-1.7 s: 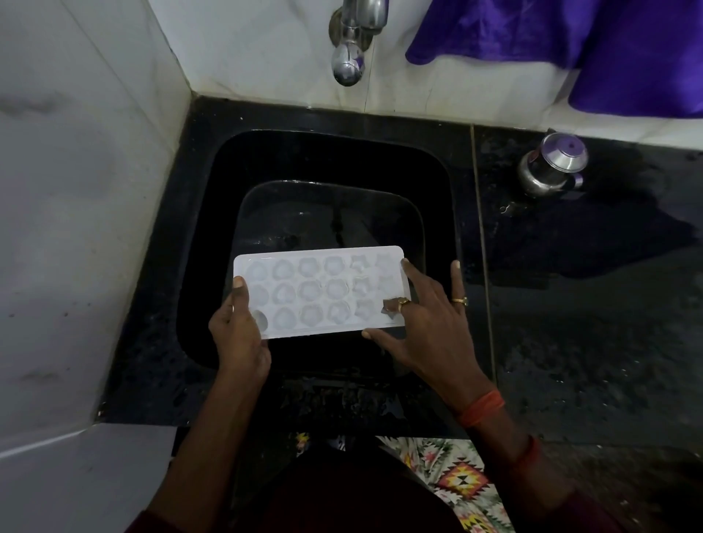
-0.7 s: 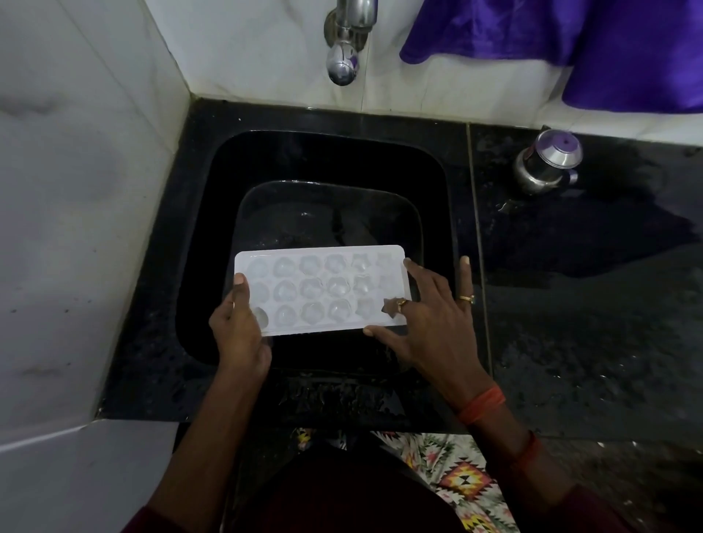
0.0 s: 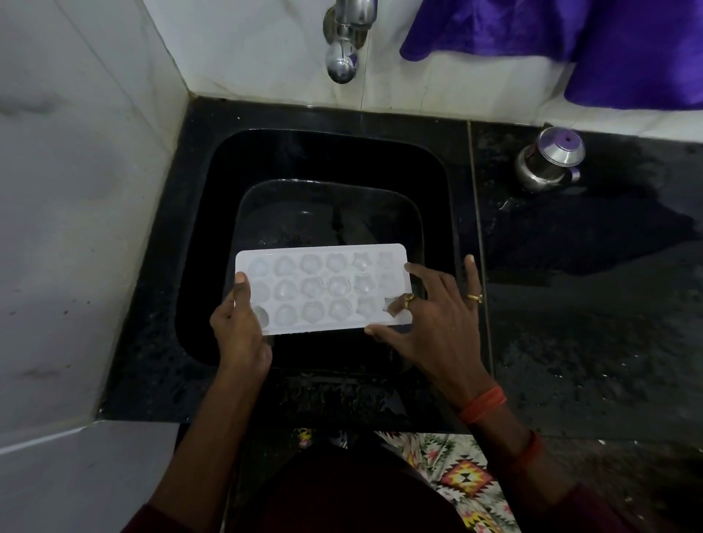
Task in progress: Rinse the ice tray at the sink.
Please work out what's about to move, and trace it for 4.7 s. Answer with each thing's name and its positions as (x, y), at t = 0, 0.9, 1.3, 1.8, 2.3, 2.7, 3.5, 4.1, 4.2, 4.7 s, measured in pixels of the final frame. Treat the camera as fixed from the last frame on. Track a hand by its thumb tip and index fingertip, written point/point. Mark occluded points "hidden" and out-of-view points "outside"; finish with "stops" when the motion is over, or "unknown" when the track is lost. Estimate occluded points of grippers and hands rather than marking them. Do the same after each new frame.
right hand: (367, 328)/(394, 308) (364, 321)/(393, 303) (362, 321)/(388, 300) (361, 325)/(382, 295) (355, 331)/(365, 310) (358, 325)/(372, 308) stops

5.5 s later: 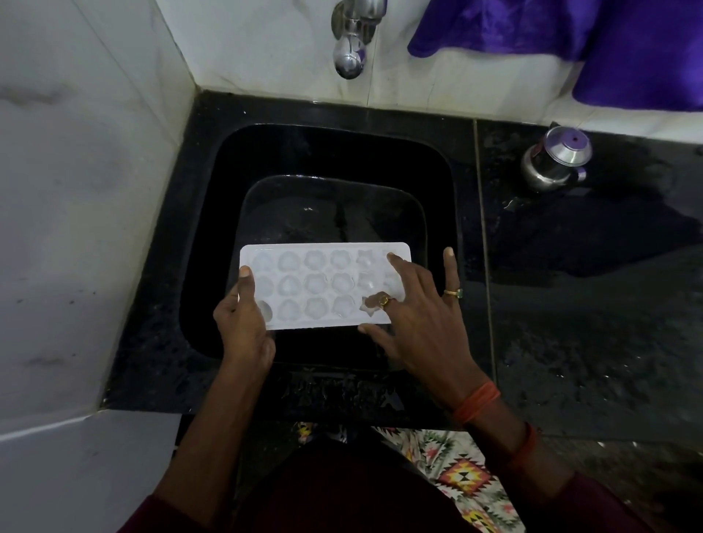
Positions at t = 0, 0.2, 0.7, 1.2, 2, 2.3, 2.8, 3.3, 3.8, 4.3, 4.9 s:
right hand: (362, 328)/(377, 307) (362, 330)/(375, 307) (360, 329)/(372, 309) (350, 299)/(369, 282) (349, 292)/(368, 279) (349, 287)/(370, 276) (349, 286)/(369, 277) (353, 282)/(374, 275) (353, 290)/(374, 281) stops

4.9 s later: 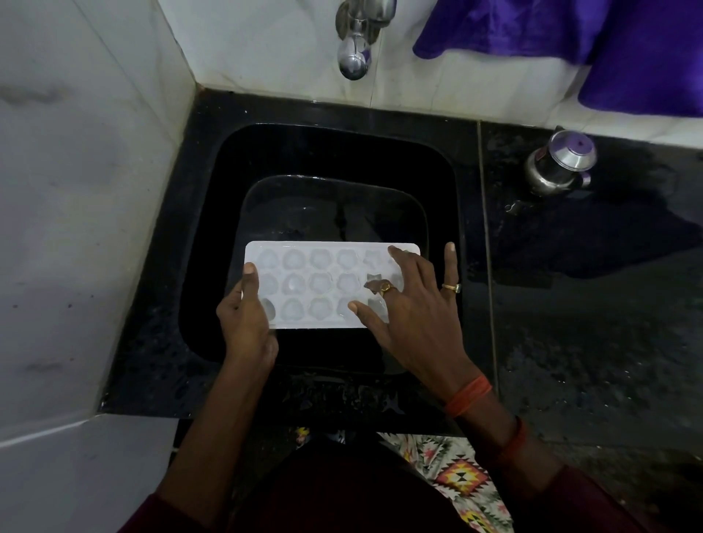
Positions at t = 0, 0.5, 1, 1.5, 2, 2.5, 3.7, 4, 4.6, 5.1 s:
right hand: (356, 296)/(378, 283) (356, 279)/(376, 263) (352, 278)/(372, 264) (353, 274)/(373, 263) (351, 272)/(375, 262) (352, 268)/(373, 258) (351, 275)/(376, 264) (350, 270)/(374, 259) (346, 266)/(370, 253) (332, 277)/(354, 262)

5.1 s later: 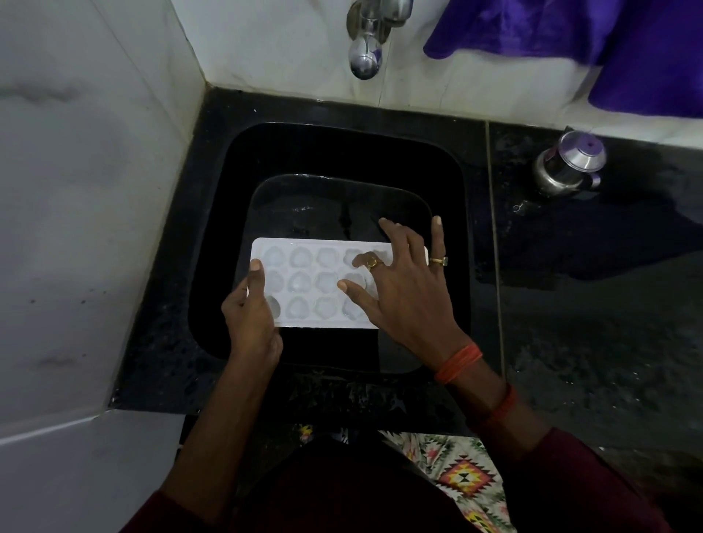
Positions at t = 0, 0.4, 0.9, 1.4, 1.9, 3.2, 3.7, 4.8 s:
right hand: (343, 276)/(364, 261) (342, 271)/(367, 258) (336, 274)/(360, 258) (336, 271)/(362, 258) (332, 267)/(359, 258) (335, 265)/(359, 255) (340, 273)/(363, 261) (333, 297)/(357, 287)

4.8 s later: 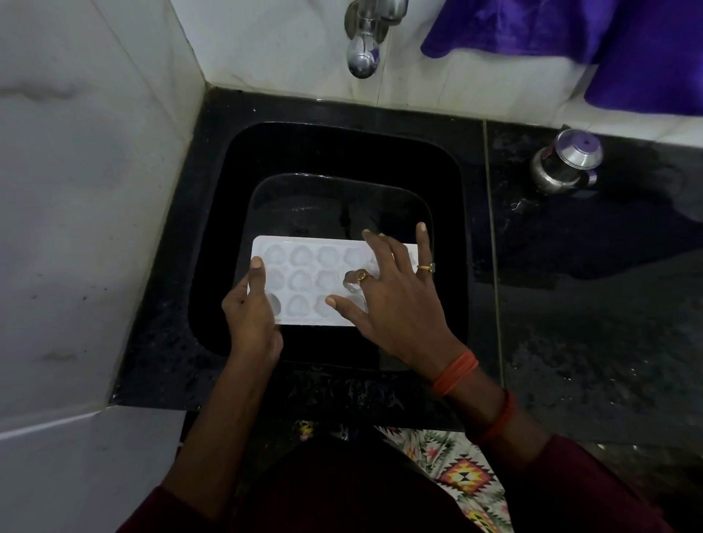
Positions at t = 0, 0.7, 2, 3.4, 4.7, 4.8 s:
right hand: (331, 293)/(355, 283) (329, 294)/(356, 285) (335, 296)/(359, 286) (337, 311)/(358, 297) (326, 321)/(356, 309) (325, 322)/(356, 311)

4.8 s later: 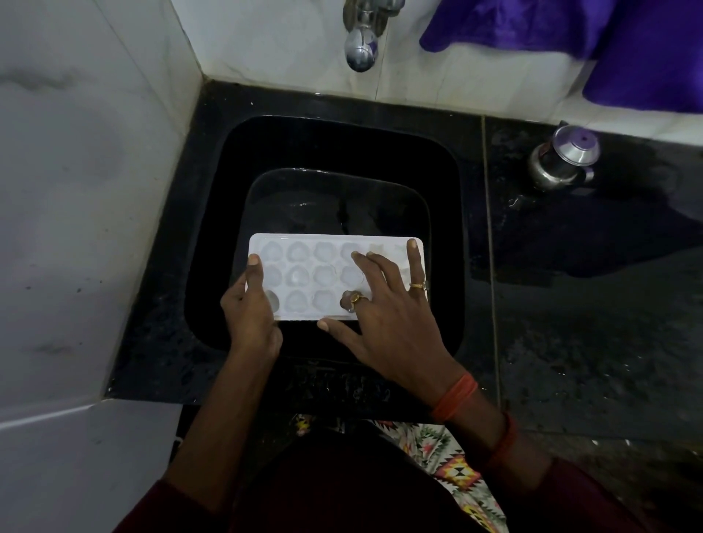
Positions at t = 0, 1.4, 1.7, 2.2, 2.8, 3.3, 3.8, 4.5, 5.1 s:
right hand: (321, 315)/(352, 305) (333, 313)/(355, 306) (336, 316)/(358, 306) (331, 314)/(354, 300) (312, 319)/(335, 299) (308, 321)/(334, 305) (300, 321)/(325, 301) (294, 312)/(324, 293) (289, 307)/(323, 291)

